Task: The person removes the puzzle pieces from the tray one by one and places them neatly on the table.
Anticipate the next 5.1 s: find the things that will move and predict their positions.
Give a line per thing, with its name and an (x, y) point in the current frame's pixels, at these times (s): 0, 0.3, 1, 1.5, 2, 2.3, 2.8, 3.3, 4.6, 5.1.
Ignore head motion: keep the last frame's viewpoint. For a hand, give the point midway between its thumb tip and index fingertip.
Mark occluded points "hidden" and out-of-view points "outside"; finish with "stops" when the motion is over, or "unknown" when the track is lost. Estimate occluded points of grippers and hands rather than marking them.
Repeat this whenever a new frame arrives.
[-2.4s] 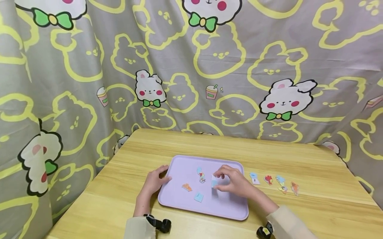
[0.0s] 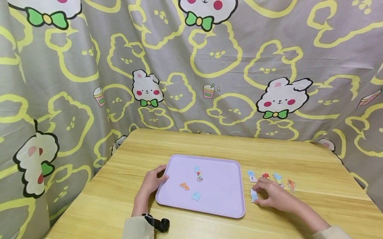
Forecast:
light blue square puzzle piece: (196, 196) (196, 196) (196, 196) (196, 196) (196, 196) (196, 197) (195, 198) (193, 198) (211, 187) (235, 189)
right hand: (254, 199) (253, 198) (229, 193) (208, 197) (196, 199) (196, 200) (195, 203) (195, 202) (212, 191) (237, 193)

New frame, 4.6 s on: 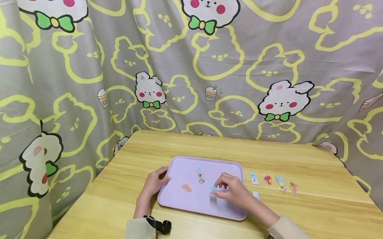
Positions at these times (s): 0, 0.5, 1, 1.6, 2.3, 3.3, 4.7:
light blue square puzzle piece: (214, 189) (237, 191) (258, 193) (268, 196) (268, 197) hidden (270, 198)
right hand: (214, 192) (239, 194) (260, 198) (271, 201) (266, 200) (212, 180) (199, 179)

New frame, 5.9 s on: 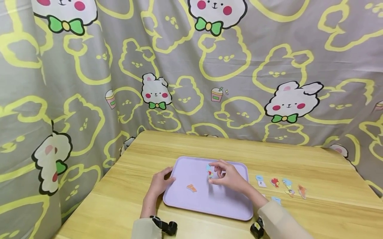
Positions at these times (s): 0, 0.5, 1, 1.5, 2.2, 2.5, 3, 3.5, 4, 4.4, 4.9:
long blue, red and gray puzzle piece: (210, 173) (220, 174) (244, 181) (265, 193) (292, 207) (294, 209) (295, 209) (295, 211) stops
right hand: (209, 175) (219, 176) (243, 183) (266, 195) (293, 207) (293, 209) (294, 209) (253, 198) (205, 190) (191, 188) (190, 193)

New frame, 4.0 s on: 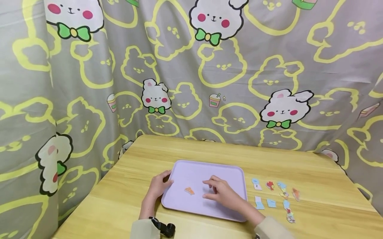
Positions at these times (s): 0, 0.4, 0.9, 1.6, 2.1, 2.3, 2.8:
small orange puzzle piece: (190, 191) (190, 191) (189, 193) (194, 186) (228, 186) (251, 191) (295, 202)
right hand: (203, 191) (189, 190) (188, 195) (194, 190) (228, 190) (251, 194) (296, 208)

